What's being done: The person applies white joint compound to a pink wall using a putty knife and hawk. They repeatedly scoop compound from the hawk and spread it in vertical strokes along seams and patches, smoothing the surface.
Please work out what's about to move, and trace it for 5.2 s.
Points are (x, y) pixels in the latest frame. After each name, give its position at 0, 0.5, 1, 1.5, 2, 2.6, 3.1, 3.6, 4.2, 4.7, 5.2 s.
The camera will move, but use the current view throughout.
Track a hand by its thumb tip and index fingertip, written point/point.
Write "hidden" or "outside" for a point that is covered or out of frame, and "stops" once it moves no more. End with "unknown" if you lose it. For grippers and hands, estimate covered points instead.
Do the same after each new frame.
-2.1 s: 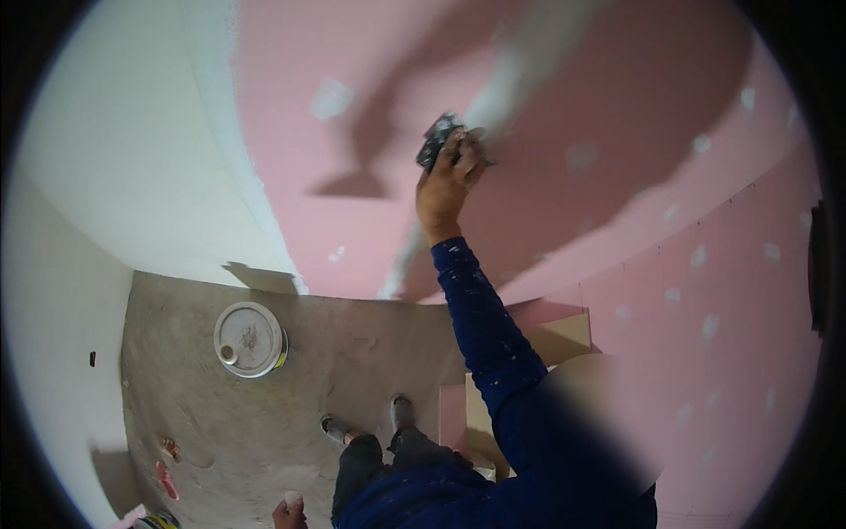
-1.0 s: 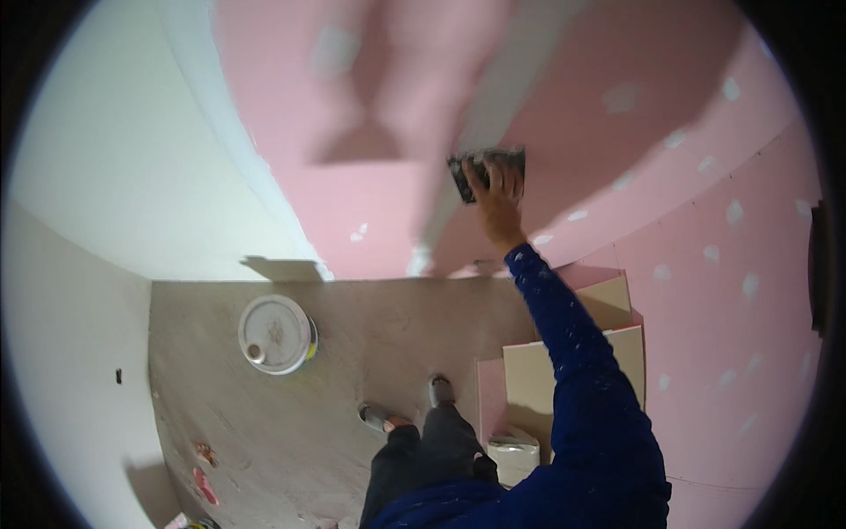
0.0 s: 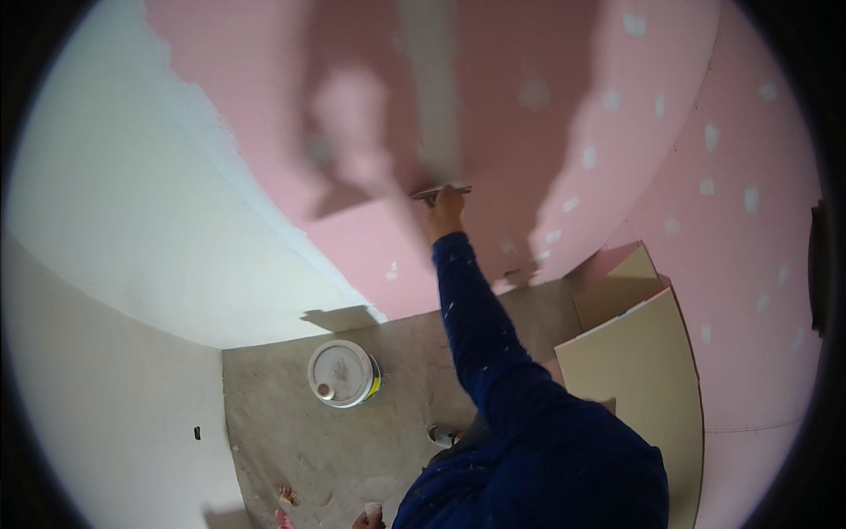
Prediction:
rectangular metal scraper blade: (440, 193) (442, 58) (404, 348) (453, 406) (451, 480) outside outside outside outside outside hidden
putty knife with pale handle: (374, 495) (377, 468) (397, 414) (455, 452) outside outside outside outside outside outside outside
left hand: (373, 508)/(380, 526) (383, 483)/(385, 490) (409, 450)/(394, 436) (481, 474)/(452, 472) outside outside outside outside outside outside outside
right hand: (441, 180)/(438, 176) (433, 69)/(442, 55) (429, 356)/(403, 346) (479, 390)/(454, 412) (442, 483)/(448, 495) outside outside outside outside outside unknown

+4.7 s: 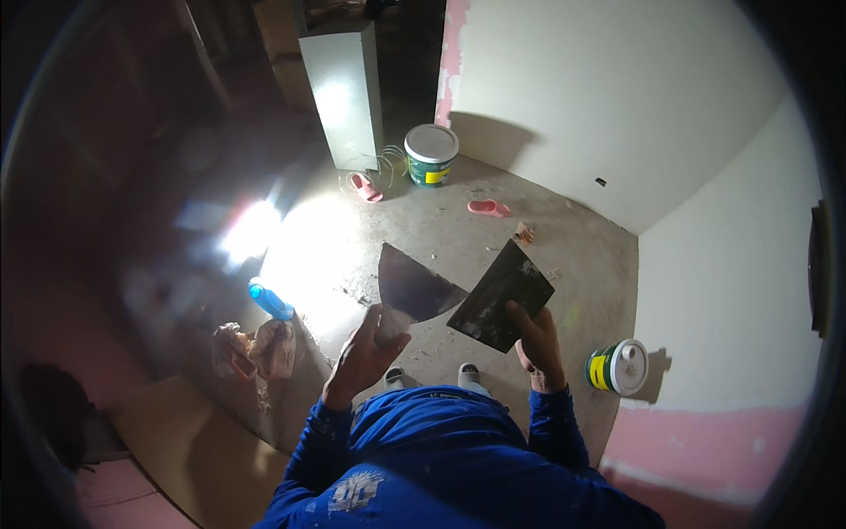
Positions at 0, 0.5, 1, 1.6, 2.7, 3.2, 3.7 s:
rectangular metal scraper blade: (501, 296) (502, 291) (467, 354) (490, 371) (555, 392) (557, 400) (562, 417)
putty knife with pale handle: (410, 291) (429, 343) (413, 347) (411, 335) hidden hidden hidden
left hand: (407, 338)/(388, 310) (406, 378)/(397, 342) (396, 391)/(385, 356) (409, 390)/(385, 353) (336, 421)/(326, 406) (337, 437)/(327, 423) (356, 431)/(348, 418)
right hand: (509, 303)/(503, 290) (501, 307)/(496, 289) (480, 373)/(463, 348) (506, 364)/(497, 346) (564, 401)/(563, 371) (576, 395)/(560, 379) (586, 409)/(570, 392)

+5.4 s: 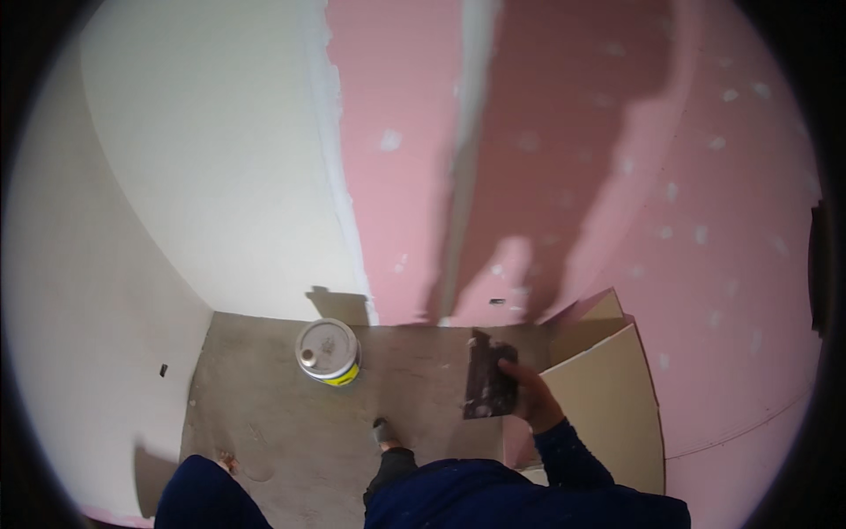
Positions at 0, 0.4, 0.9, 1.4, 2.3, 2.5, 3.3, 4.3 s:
rectangular metal scraper blade: (490, 377) (446, 519) hidden hidden hidden hidden hidden hidden
right hand: (499, 363)/(483, 359) (464, 520)/(446, 478) unknown

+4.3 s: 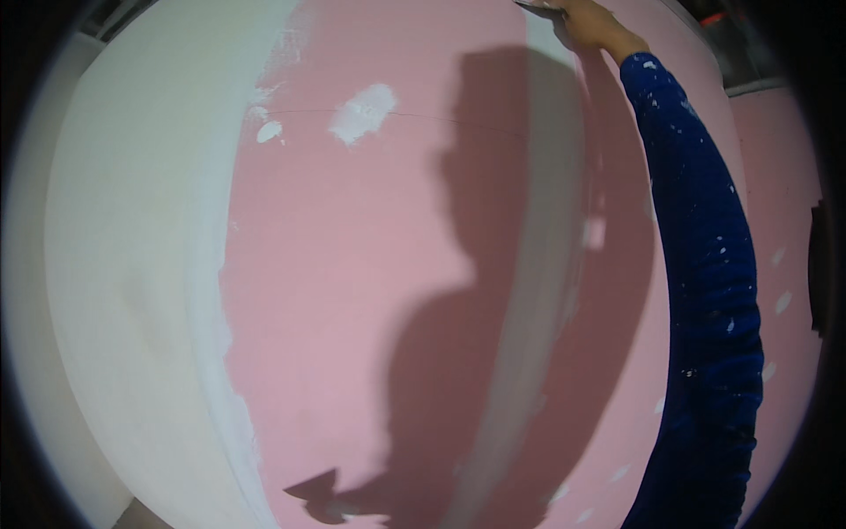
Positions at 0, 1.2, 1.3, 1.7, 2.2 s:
rectangular metal scraper blade: (541, 11) (548, 59) (550, 77) (578, 208) outside
right hand: (564, 24)/(528, 2) (575, 77)/(542, 51) (581, 93)/(550, 69) (602, 227)/(580, 192) outside

